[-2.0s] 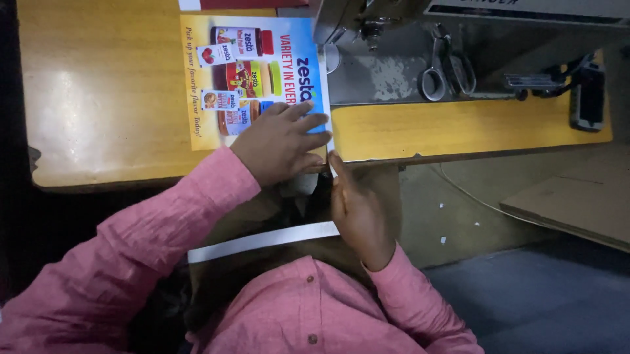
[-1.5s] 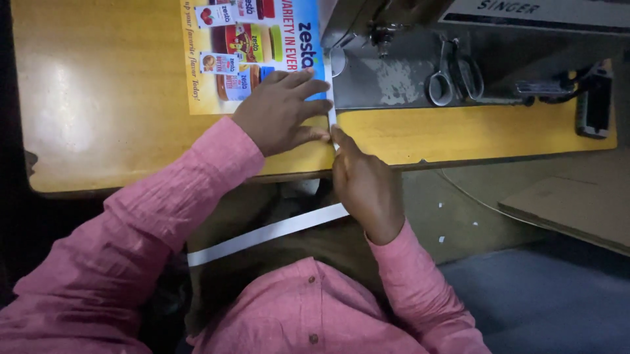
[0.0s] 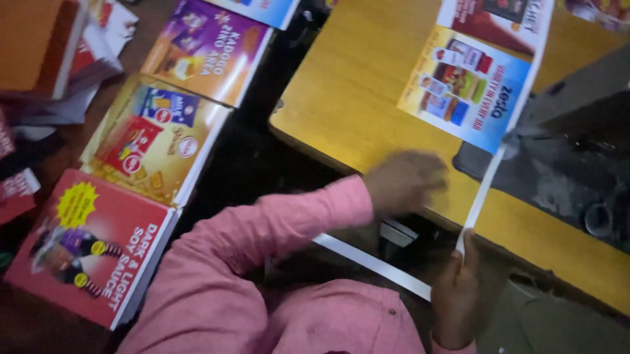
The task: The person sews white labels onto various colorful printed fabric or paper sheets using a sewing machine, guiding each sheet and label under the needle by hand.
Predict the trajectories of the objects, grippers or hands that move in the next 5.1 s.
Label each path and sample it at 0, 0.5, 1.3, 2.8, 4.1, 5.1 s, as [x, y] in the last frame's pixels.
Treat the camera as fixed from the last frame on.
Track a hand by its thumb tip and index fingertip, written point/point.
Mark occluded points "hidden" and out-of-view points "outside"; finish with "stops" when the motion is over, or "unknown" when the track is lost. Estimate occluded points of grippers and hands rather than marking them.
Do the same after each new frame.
purple and orange Kadogo sheet: [207, 53] [207, 51] [206, 52] [388, 168] [407, 187] [410, 180]
long white label ribbon: [464, 239] [468, 243] [466, 238] [465, 243] [475, 232] [472, 235]
left hand: [434, 198]/[442, 190] [273, 78]/[254, 57] [281, 38]/[266, 15] [441, 213]/[438, 215] [479, 207]/[489, 196] [476, 217]/[486, 192]

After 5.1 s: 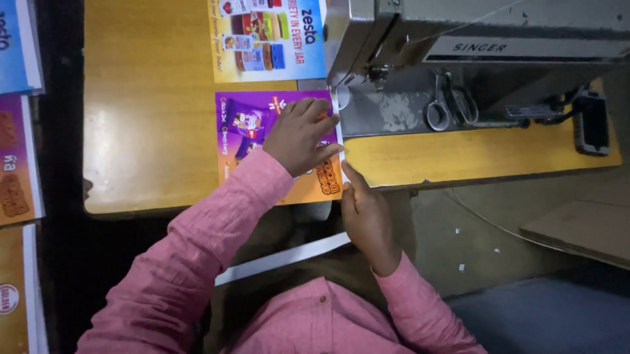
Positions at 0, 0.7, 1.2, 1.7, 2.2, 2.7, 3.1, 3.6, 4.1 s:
purple and orange Kadogo sheet: [280, 147] [279, 145] [279, 144] [276, 145] [275, 144] [274, 144] [276, 146] [280, 138] [273, 131]
long white label ribbon: [344, 167] [345, 191] [345, 190] [341, 190] [341, 187] [341, 189] [344, 201] [347, 192] [343, 203]
left hand: [341, 148]/[337, 122] [345, 165]/[340, 142] [344, 181]/[338, 158] [340, 183]/[340, 146] [340, 182]/[336, 153] [338, 181]/[337, 149] [339, 183]/[339, 151] [352, 177]/[342, 143] [343, 179]/[340, 159]
right hand: [346, 186]/[342, 161] [350, 224]/[346, 192] [350, 224]/[345, 191] [345, 223]/[342, 190] [346, 223]/[343, 187] [346, 221]/[342, 189] [347, 217]/[343, 189] [349, 227]/[343, 189] [349, 221]/[341, 188]

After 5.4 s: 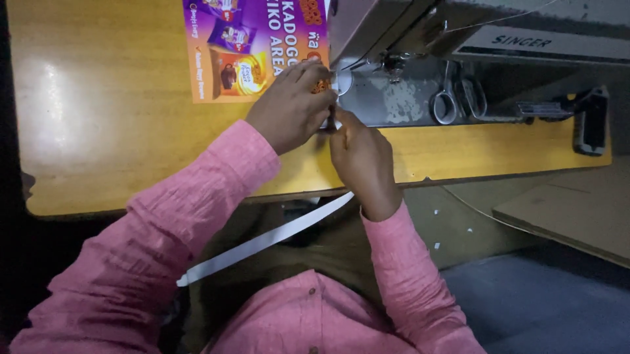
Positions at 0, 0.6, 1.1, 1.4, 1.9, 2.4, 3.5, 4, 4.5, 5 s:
golden biscuits sheet: outside outside outside outside outside outside [253, 173] [272, 188] stops
long white label ribbon: [338, 126] [342, 196] [338, 199] [335, 215] [329, 225] [330, 230] [339, 222] [347, 219] [340, 215] [338, 205]
left hand: [328, 110]/[328, 102] [349, 184]/[344, 157] [332, 260]/[342, 230] [291, 288]/[294, 275] [111, 312]/[92, 295] outside [320, 173]/[314, 165] [330, 180]/[329, 166] [330, 188]/[341, 160] [342, 186]/[341, 159]
right hand: [342, 132]/[334, 108] [347, 230]/[345, 191] [332, 229]/[322, 206] [335, 235]/[336, 203] [331, 239]/[333, 209] [331, 244]/[336, 211] [345, 232]/[342, 200] [358, 225]/[348, 195] [342, 232]/[342, 202] [340, 233]/[336, 204]

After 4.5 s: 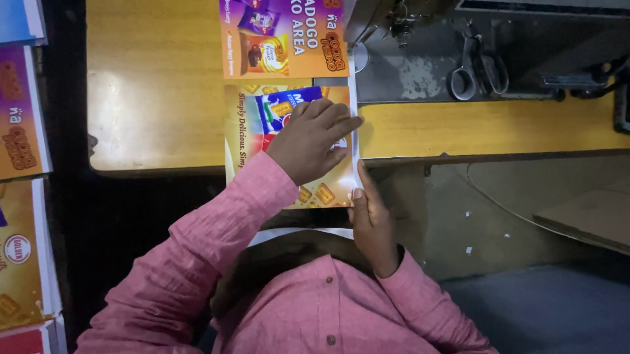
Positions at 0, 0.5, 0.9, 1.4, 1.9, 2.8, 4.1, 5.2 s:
golden biscuits sheet: [291, 147] [290, 147] [290, 137] [288, 124] [285, 134] [285, 129] [290, 130] [284, 131]
long white label ribbon: [356, 177] [354, 166] [356, 171] [357, 170] [353, 187] [353, 187] [347, 210] [345, 204]
left hand: [348, 150]/[358, 122] [359, 148]/[358, 124] [365, 149]/[355, 118] [359, 136]/[354, 109] [356, 160]/[352, 134] [350, 179]/[353, 167] [337, 182]/[349, 172] [334, 174]/[349, 166]
right hand: [359, 194]/[359, 166] [356, 191]/[352, 164] [358, 184]/[354, 157] [358, 181]/[355, 153] [353, 213]/[350, 181] [357, 213]/[351, 184] [349, 224]/[348, 193] [345, 222]/[348, 188]

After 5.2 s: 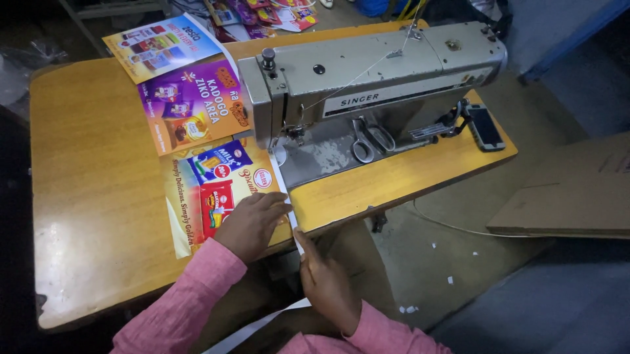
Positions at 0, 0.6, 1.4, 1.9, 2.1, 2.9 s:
golden biscuits sheet: [224, 194] [227, 185] [224, 180] [221, 174] stops
long white label ribbon: [298, 244] [301, 229] stops
left hand: [280, 220]/[291, 209] [289, 223]/[299, 219] [287, 217]/[294, 212] [288, 215]/[289, 207] [289, 216]/[290, 207] [295, 227]/[299, 221]
right hand: [303, 260]/[296, 228] [307, 257]/[298, 227] [307, 249]/[297, 224] [308, 241]/[298, 220] stops

